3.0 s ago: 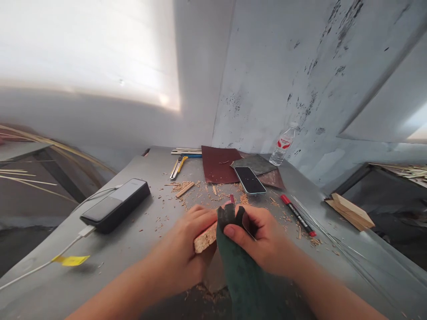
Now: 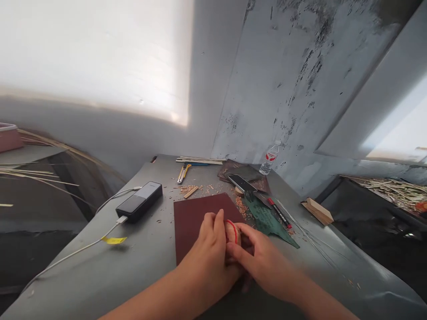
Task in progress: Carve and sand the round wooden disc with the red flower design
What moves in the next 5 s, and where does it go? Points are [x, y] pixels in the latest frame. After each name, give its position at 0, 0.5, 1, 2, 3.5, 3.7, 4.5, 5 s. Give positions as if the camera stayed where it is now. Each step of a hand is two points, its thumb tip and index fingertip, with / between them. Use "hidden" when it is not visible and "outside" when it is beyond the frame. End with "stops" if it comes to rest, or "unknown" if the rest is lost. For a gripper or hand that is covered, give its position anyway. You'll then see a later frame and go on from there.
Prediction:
round wooden disc with red flower: [232, 234] [235, 244] [229, 237] [231, 238] [228, 234] [228, 237] [234, 253] [228, 235]
dark red sandpaper sheet: [204, 231] [209, 249] [203, 250] [202, 248] stops
left hand: [236, 257]/[224, 211] [229, 282]/[227, 217] [230, 282]/[227, 218] [231, 278]/[221, 217] stops
right hand: [228, 237]/[223, 232] [234, 241]/[227, 229] [228, 231]/[223, 221] [231, 230]/[226, 218] [229, 227]/[224, 216] [228, 229]/[224, 213] [234, 244]/[228, 228] [228, 229]/[224, 216]

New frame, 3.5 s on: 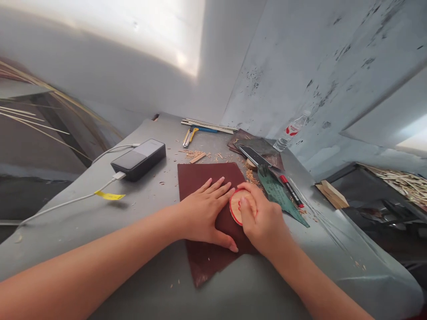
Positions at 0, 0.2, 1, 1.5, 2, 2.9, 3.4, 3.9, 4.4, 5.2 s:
round wooden disc with red flower: [243, 207] [244, 209] [250, 227] [243, 208] [245, 204] [243, 202] [242, 196] [255, 226] [245, 215] [240, 199]
right hand: [246, 199]/[239, 187] [245, 201]/[241, 185] [250, 218]/[245, 200] [245, 201]/[239, 187] [240, 200]/[235, 187] [243, 194]/[236, 185] [243, 189]/[238, 179] [252, 219]/[243, 206] [243, 206]/[237, 192] [241, 194]/[237, 182]

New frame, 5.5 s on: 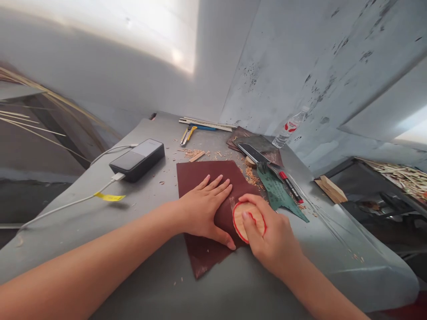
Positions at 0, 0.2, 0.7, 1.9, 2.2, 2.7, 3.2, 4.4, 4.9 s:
round wooden disc with red flower: [249, 221] [243, 201] [239, 199] [239, 194] [250, 178] [246, 191] [251, 195] [255, 189] [242, 198]
dark red sandpaper sheet: [213, 213] [212, 216] [213, 215] [215, 217] [219, 214] [223, 214] [223, 214] [223, 214] [213, 214]
left hand: [237, 247]/[233, 186] [238, 245]/[232, 186] [236, 246]/[234, 186] [236, 249]/[235, 184] [238, 250]/[229, 183] [243, 208]/[235, 175] [240, 194]/[250, 174] [248, 234]/[236, 188] [247, 240]/[230, 188]
right hand: [246, 209]/[240, 196] [243, 195]/[238, 184] [239, 193]/[234, 182] [235, 185]/[230, 179] [249, 169]/[241, 165] [258, 186]/[233, 172] unknown

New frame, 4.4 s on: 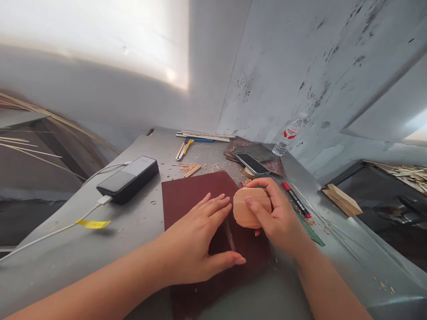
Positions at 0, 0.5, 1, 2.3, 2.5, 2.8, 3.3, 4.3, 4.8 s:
round wooden disc with red flower: [252, 207] [238, 217] hidden [235, 222] [234, 219] [233, 216] [236, 214] hidden hidden
dark red sandpaper sheet: [210, 240] [201, 242] [198, 241] stops
left hand: [245, 263]/[232, 205] [245, 271]/[227, 204] [244, 272]/[230, 204] [241, 263]/[223, 201] [242, 264]/[223, 202] [241, 265]/[223, 202] [241, 268]/[226, 203] stops
right hand: [248, 196]/[248, 187] [242, 215]/[238, 205] [231, 210]/[226, 202] [240, 221]/[235, 216] [242, 226]/[236, 222] [236, 213]/[231, 207] [237, 210]/[233, 203] [229, 210]/[226, 205] [229, 211]/[226, 207]

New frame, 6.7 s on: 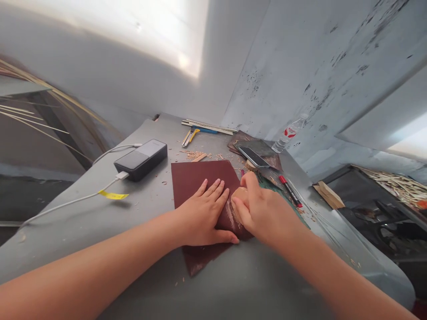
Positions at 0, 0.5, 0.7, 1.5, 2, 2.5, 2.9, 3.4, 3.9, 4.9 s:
round wooden disc with red flower: [240, 200] hidden hidden hidden [252, 211] [241, 201] [246, 210] [248, 204] [250, 214] [243, 194]
dark red sandpaper sheet: [211, 213] [210, 212] [212, 213] [210, 213] [210, 213] [211, 213] [211, 215] [213, 214] [213, 216] [222, 216]
right hand: [243, 198]/[242, 191] [240, 212]/[233, 190] [248, 228]/[238, 203] [240, 201]/[239, 202] [250, 203]/[255, 195] [240, 198]/[231, 186] [245, 206]/[235, 195] [242, 193]/[234, 204] [237, 192]/[242, 208] [246, 173]/[239, 172]

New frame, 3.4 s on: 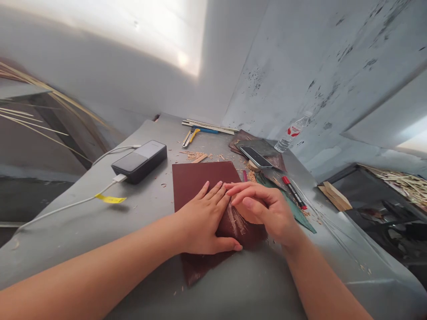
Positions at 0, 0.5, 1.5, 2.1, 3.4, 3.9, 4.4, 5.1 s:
round wooden disc with red flower: [251, 209] [253, 219] [246, 198] [236, 175] [221, 198] [212, 184] [211, 183] [215, 189]
dark red sandpaper sheet: [213, 218] [214, 220] [224, 220] stops
pink-handled carving knife: [245, 177] [245, 177] hidden hidden [251, 174] [268, 149] [254, 173] [260, 171]
left hand: [243, 249]/[236, 191] [244, 255]/[234, 193] [236, 191]/[236, 191] [237, 183]/[237, 163] [226, 165]/[245, 183] [207, 157]/[234, 168] [207, 155]/[233, 168] [215, 160]/[236, 175]
right hand: [244, 197]/[236, 208] [239, 195]/[245, 212] [249, 175]/[241, 174] [251, 172]/[243, 174] [252, 181]/[252, 178] [264, 151]/[262, 151] [255, 163]/[249, 162] [266, 208]/[263, 207]

